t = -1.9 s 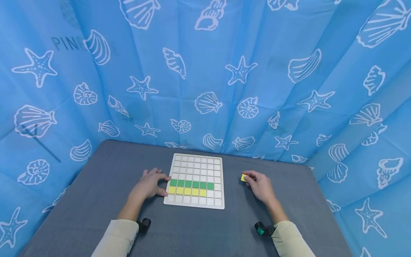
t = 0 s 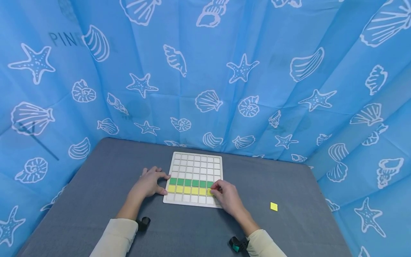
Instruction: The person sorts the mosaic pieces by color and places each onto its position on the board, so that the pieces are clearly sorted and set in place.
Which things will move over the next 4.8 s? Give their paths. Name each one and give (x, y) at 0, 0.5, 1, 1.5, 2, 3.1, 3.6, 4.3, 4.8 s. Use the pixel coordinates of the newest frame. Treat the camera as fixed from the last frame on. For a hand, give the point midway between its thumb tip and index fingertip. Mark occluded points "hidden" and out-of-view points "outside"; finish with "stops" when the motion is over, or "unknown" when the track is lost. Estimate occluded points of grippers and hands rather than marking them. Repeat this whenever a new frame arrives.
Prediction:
right hand: (215, 191) (213, 193) (214, 186) (220, 181) (227, 180) (257, 187) (267, 191) (277, 204) (276, 207)

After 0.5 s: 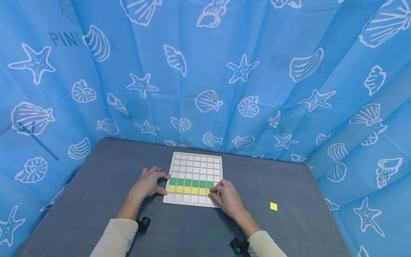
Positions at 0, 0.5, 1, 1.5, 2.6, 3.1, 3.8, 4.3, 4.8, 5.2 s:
yellow square mosaic tile: (274, 206) (274, 206) (274, 206) (274, 206) (274, 206) (274, 206) (273, 207) (273, 208) (272, 205) (268, 197)
right hand: (213, 193) (214, 186) (220, 181) (227, 180) (257, 187) (267, 191) (276, 204) (276, 207) (274, 207) (269, 198)

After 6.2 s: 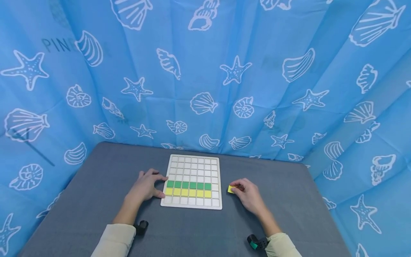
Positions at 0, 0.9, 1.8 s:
yellow square mosaic tile: (231, 189) (216, 192) (214, 194)
right hand: (235, 188) (221, 191) (219, 196)

